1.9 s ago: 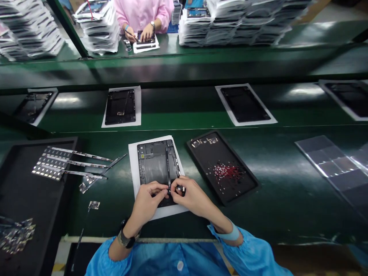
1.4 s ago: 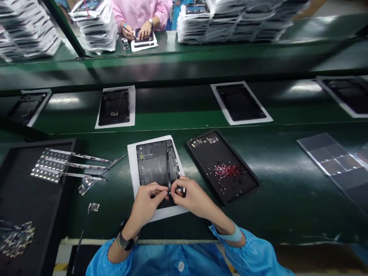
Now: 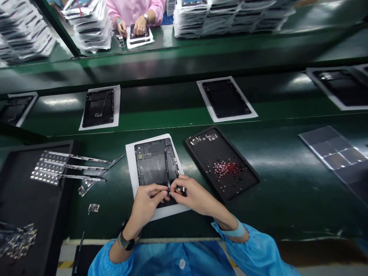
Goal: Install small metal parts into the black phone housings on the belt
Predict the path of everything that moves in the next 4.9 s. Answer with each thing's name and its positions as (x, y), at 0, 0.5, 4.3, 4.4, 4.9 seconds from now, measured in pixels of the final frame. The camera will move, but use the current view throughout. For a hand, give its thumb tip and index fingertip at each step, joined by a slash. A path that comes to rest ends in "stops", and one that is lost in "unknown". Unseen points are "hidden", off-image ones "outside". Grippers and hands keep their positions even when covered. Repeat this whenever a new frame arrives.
flex cable with small circuit board: (168, 174) (168, 175) (122, 111) stops
flex cable with small circuit board: hidden hidden (91, 212) (134, 169) (170, 169)
left hand: (170, 192)/(169, 190) (170, 193)/(168, 192) (113, 207)/(118, 202) (135, 198)/(140, 196) (168, 188)/(170, 192)
right hand: (173, 192)/(172, 196) (175, 194)/(174, 193) (180, 183)/(177, 185) (179, 183)/(177, 186) (178, 192)/(177, 196)

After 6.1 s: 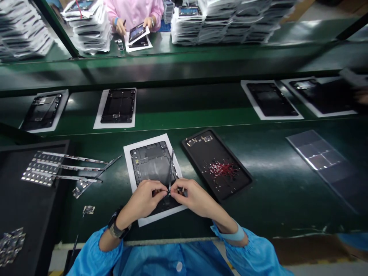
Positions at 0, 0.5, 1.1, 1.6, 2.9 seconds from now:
flex cable with small circuit board: (171, 174) (165, 172) (168, 175) (168, 176) (108, 114)
left hand: (166, 191)/(170, 197) (165, 191)/(169, 196) (167, 192)/(170, 198) (167, 193)/(170, 199) (153, 181)/(155, 182)
right hand: (172, 193)/(171, 197) (172, 189)/(169, 193) (172, 194)/(174, 193) (172, 193)/(175, 194) (177, 193)/(178, 188)

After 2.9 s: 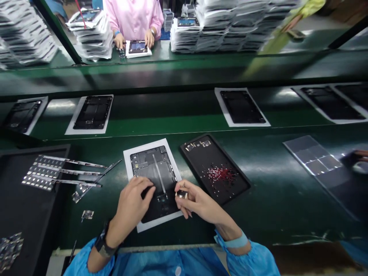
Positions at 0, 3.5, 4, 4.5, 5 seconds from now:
flex cable with small circuit board: hidden outside outside (84, 207) (157, 174)
left hand: (152, 185)/(154, 186) outside/(1, 253) outside unknown

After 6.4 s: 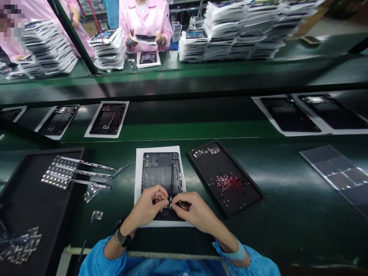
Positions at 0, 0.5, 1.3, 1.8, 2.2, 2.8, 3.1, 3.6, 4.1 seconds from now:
right hand: (173, 205)/(172, 211) (173, 202)/(173, 210) (173, 204)/(171, 210) (174, 208)/(173, 213) (174, 207)/(173, 213) (180, 201)/(174, 197) (176, 208)/(174, 207) (174, 209)/(176, 207) (174, 209)/(177, 209)

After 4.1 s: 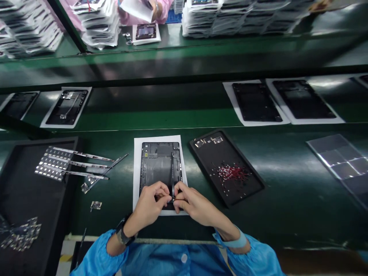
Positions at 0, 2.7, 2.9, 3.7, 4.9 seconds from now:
black housing on white sheet: (256, 101) hidden (236, 97) (165, 182) (163, 179)
flex cable with small circuit board: (173, 177) (131, 108) stops

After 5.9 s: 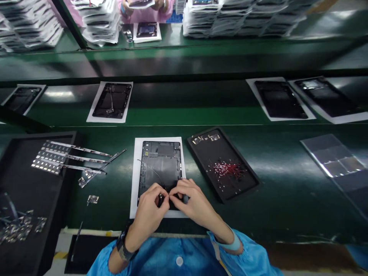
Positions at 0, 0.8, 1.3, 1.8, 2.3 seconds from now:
flex cable with small circuit board: (151, 178) (164, 174) (164, 174) (164, 175) (171, 179)

